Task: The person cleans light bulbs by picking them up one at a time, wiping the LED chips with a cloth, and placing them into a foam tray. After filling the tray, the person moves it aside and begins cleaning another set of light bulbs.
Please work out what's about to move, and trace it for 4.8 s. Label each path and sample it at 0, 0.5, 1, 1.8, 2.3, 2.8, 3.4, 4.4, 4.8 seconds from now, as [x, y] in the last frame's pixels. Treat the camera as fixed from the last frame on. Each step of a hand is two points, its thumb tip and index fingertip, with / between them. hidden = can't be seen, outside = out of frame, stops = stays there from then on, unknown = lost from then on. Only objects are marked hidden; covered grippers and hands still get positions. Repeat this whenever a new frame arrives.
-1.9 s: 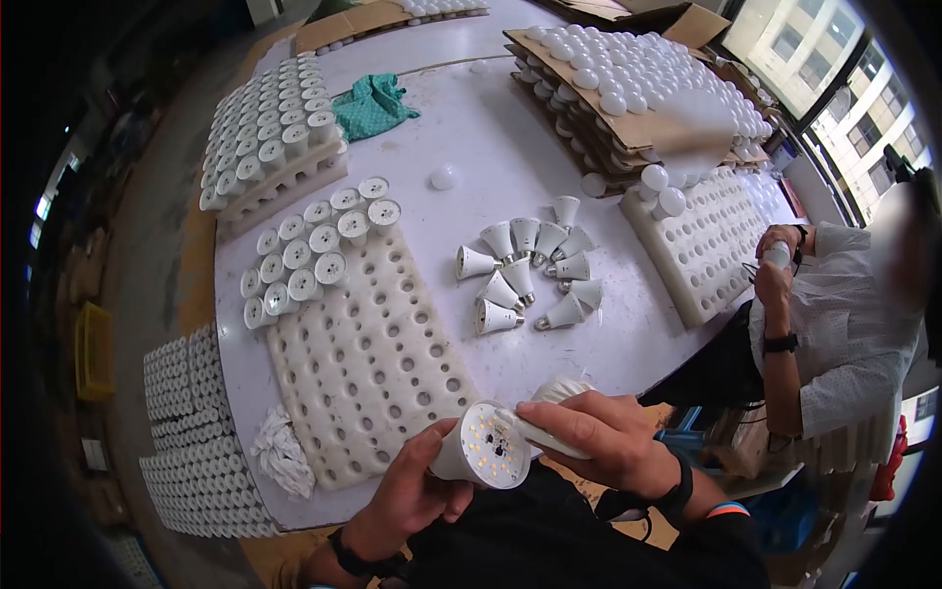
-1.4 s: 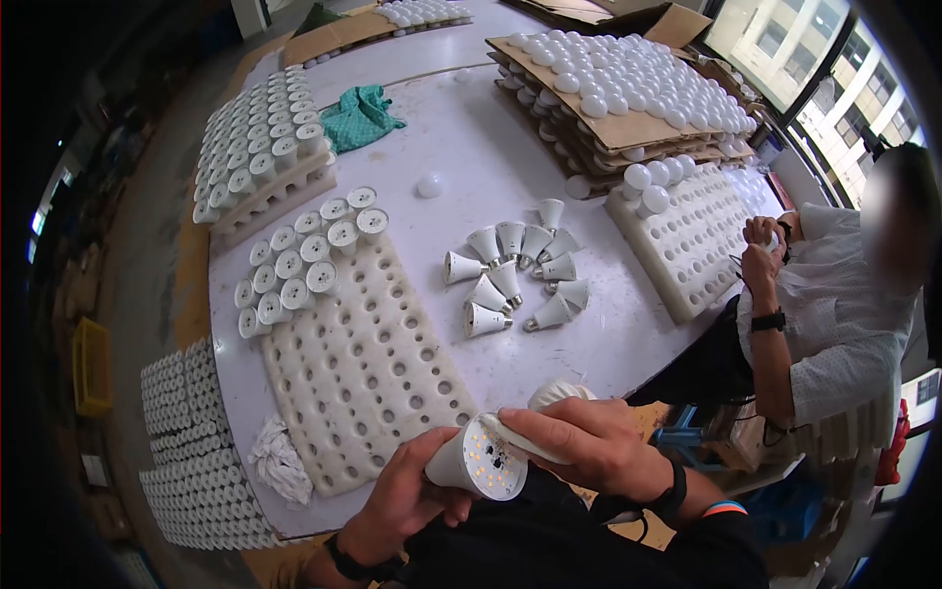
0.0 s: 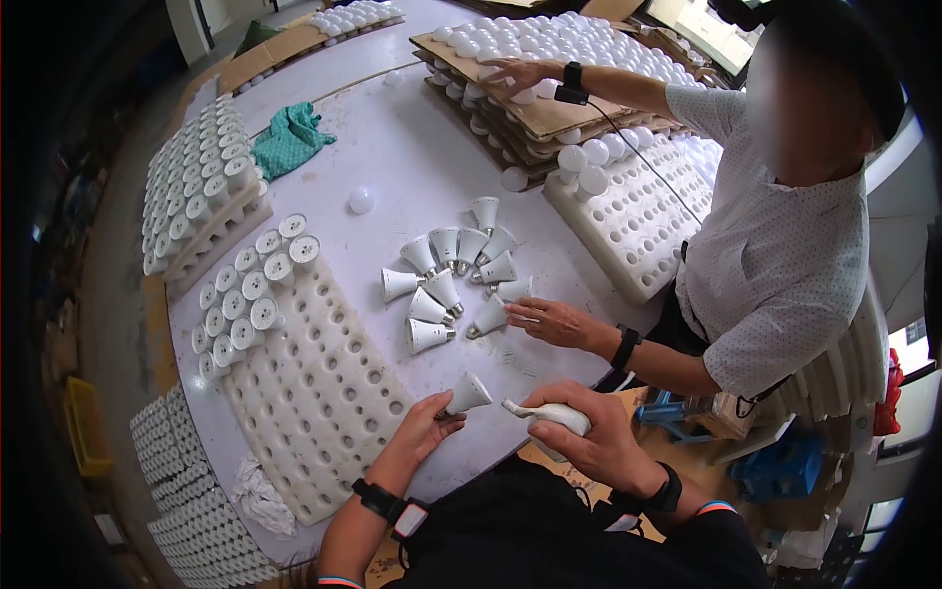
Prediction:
white LED bulb body: [467, 395] [435, 367] [435, 367] hidden hidden hidden hidden hidden hidden
white LED bulb body: [265, 314] [265, 314] [265, 314] [367, 472] [379, 496] [378, 483] [384, 483] [477, 309] [477, 309]
white cloth-like pouch with pointed tip: [555, 423] [474, 411] [363, 425] [424, 442] [433, 456] [455, 447] [469, 462] [493, 401] [418, 402]
left hand: [445, 394]/[455, 393] [322, 375]/[323, 363] [287, 318]/[275, 315] [325, 457]/[388, 460] [335, 466]/[394, 477] [347, 490]/[368, 455] [375, 508]/[362, 510] [330, 368]/[330, 358] [262, 334]/[254, 330]
right hand: [531, 430]/[528, 406] [464, 409]/[458, 382] [359, 430]/[349, 396] [423, 456]/[393, 421] [422, 483]/[385, 449] [429, 475]/[419, 455] [438, 483]/[451, 469] [478, 397]/[469, 372] [395, 411]/[393, 375]

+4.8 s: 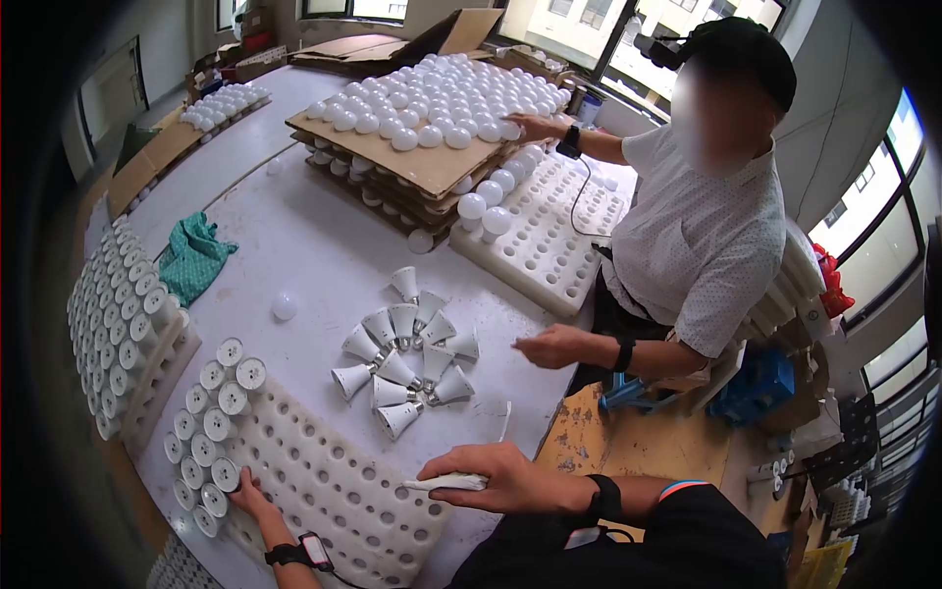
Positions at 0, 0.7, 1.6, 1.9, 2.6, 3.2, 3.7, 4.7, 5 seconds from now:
white LED bulb body: [225, 476] [417, 543] [502, 561] [505, 558] [496, 556] [406, 574] outside outside outside
white cloth-like pouch with pointed tip: [456, 483] [506, 478] [519, 484] [521, 479] [518, 484] [484, 489] [383, 508] [380, 515] [375, 506]
left hand: [242, 470]/[232, 468] [357, 552]/[403, 526] [439, 549]/[482, 537] [445, 563]/[468, 532] [474, 581]/[445, 546] outside/[385, 570] outside outside outside
right hand: [440, 499]/[423, 471] [509, 508]/[492, 486] [526, 523]/[499, 512] [532, 521]/[512, 512] [523, 524]/[521, 512] [464, 509]/[456, 505] [354, 502]/[350, 499] [350, 550]/[336, 540] outside

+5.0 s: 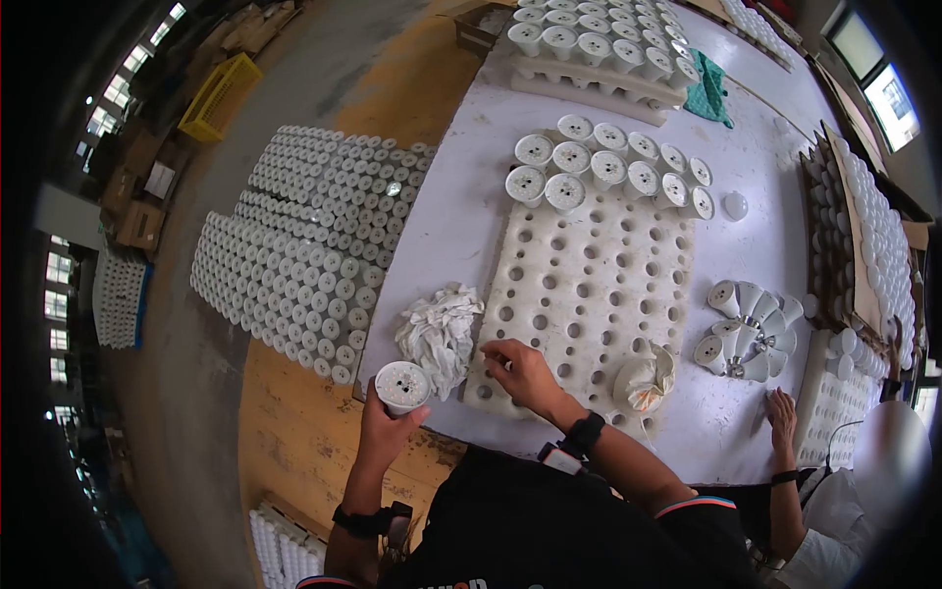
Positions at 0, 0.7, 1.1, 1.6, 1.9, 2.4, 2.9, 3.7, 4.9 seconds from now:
white LED bulb body: [402, 389] [418, 383] [535, 361] [567, 264] [582, 290] [621, 365] [708, 427] [750, 397] [750, 397]
white cloth-like pouch with pointed tip: [643, 378] [643, 378] [643, 378] [643, 378] [643, 378] [643, 378] [643, 378] [643, 378] [583, 374]
crumpled white rag: [439, 336] [439, 336] [439, 336] [439, 336] [439, 336] [439, 336] [439, 336] [439, 336] [468, 356]
left hand: [424, 407]/[401, 379] [439, 397]/[411, 371] [550, 385]/[546, 373] [529, 393]/[532, 350] unknown
right hand: [490, 366]/[488, 352] [472, 388]/[466, 350] [548, 366]/[522, 374] [561, 280]/[582, 246] [581, 311]/[600, 286] [654, 352]/[580, 357] [740, 419]/[688, 420] [702, 402]/[693, 396] [542, 372]/[543, 353]

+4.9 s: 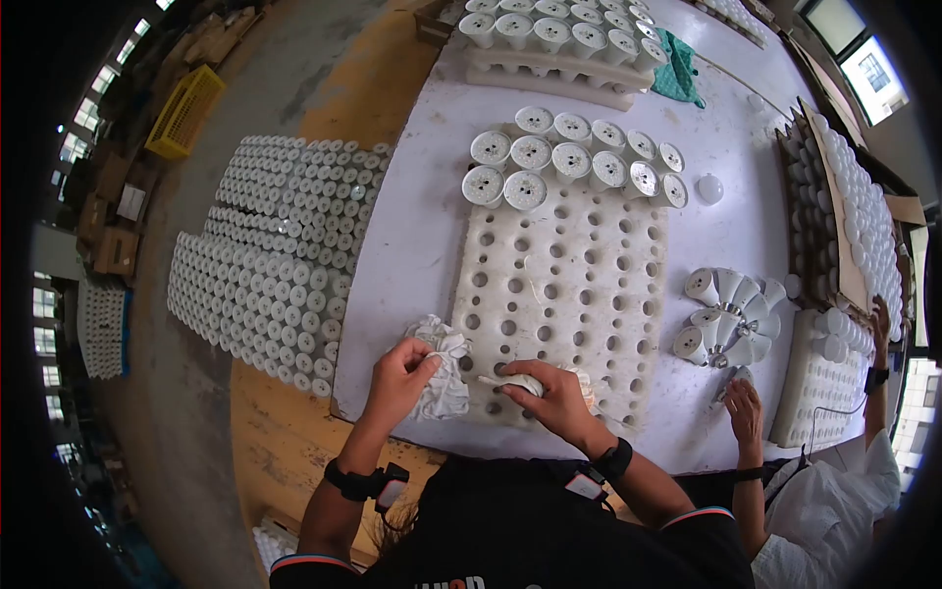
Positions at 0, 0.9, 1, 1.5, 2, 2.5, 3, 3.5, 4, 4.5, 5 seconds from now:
white cloth-like pouch with pointed tip: [552, 386] [548, 391] [548, 390] [548, 391] [548, 389] [551, 391] [555, 397] [559, 398] [574, 388] [609, 384] [705, 434]
crumpled white rag: [437, 368] [434, 368] [434, 368] [434, 369] [434, 368] [436, 362] [440, 362] [443, 364] [419, 354] [438, 362] [438, 362]
left hand: [435, 359]/[430, 358] [437, 371]/[445, 367] [433, 376]/[442, 367] [447, 390]/[445, 379] [451, 387]/[451, 387] [447, 385]/[443, 381] [449, 397]/[445, 393] [452, 402]/[447, 398] [395, 379]/[391, 376] [423, 273]/[425, 273] [498, 194]/[479, 177]
right hand: [509, 387]/[509, 367] [478, 396]/[474, 380] [479, 395]/[474, 380] [479, 396]/[472, 379] [476, 398]/[468, 379] [480, 403]/[474, 380] [486, 416]/[476, 393] [493, 422]/[481, 398] [545, 392]/[550, 369] [600, 381]/[607, 358] [700, 431]/[714, 408]

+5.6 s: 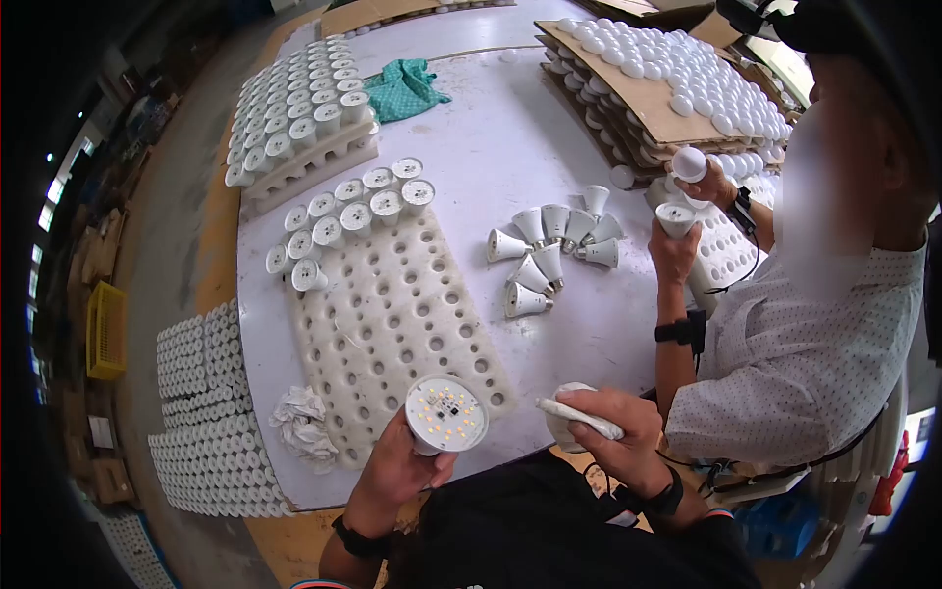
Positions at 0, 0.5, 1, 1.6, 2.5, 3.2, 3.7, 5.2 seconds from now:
white LED bulb body: [445, 415] [521, 435] [515, 452] [513, 457] [516, 440] [571, 359] [578, 274] [578, 274]
white LED bulb body: [308, 275] [308, 275] [308, 275] [308, 275] [308, 275] [308, 275] [308, 275] [441, 407]
white cloth-like pouch with pointed tip: [573, 417] [610, 409] [587, 411] [593, 418] [595, 418] [667, 405] [662, 376] [530, 385]
left hand: [396, 406]/[446, 401] [465, 412]/[515, 426] [466, 424]/[511, 437] [461, 435]/[503, 438] [474, 472]/[468, 439] [551, 364]/[541, 343] [525, 325]/[543, 321] [378, 390]/[440, 396]
right hand: [562, 426]/[563, 394] [577, 444]/[582, 402] [561, 445]/[556, 408] [569, 449]/[561, 415] [561, 452]/[574, 434] [655, 404]/[658, 380] [647, 373]/[647, 355] [514, 411]/[507, 371]

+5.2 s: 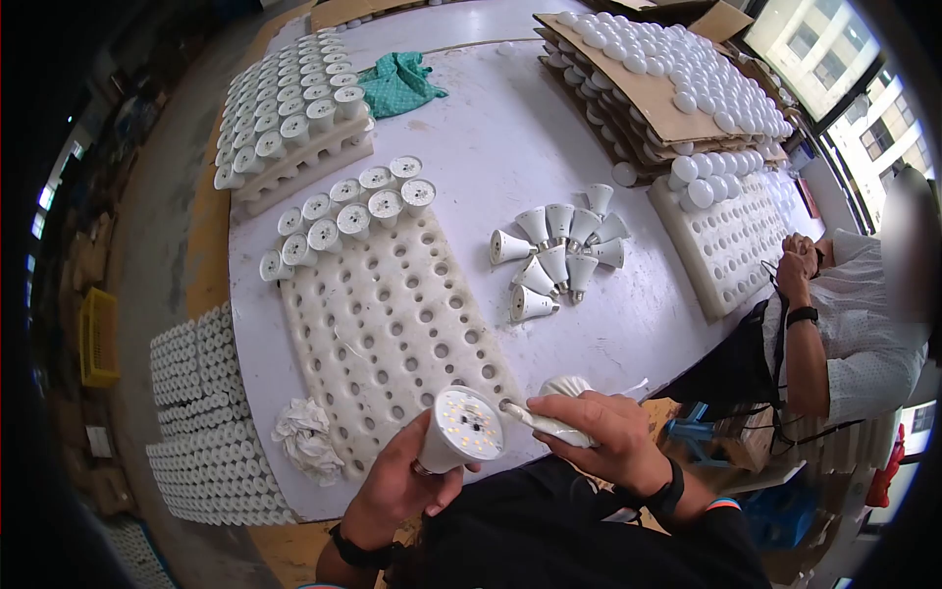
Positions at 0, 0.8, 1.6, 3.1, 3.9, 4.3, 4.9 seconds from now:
white LED bulb body: [461, 428] [512, 468] [508, 466] [560, 323] hidden hidden hidden
white LED bulb body: [272, 267] [272, 267] [272, 267] [272, 267] [272, 263] [293, 436] [366, 496]
white cloth-like pouch with pointed tip: [559, 409] [603, 430] [610, 435] [652, 407] [422, 350] [415, 400] [477, 429]
left hand: [396, 417]/[460, 417] [472, 440]/[514, 458] [479, 480]/[493, 443] [544, 333]/[538, 323] [285, 264]/[266, 262] [273, 440]/[300, 426] [335, 510]/[359, 466]
right hand: [541, 434]/[538, 399] [566, 462]/[571, 435] [573, 468]/[580, 448] [655, 388]/[655, 370] [430, 315]/[429, 296] [389, 363]/[386, 336] [455, 392]/[443, 364]

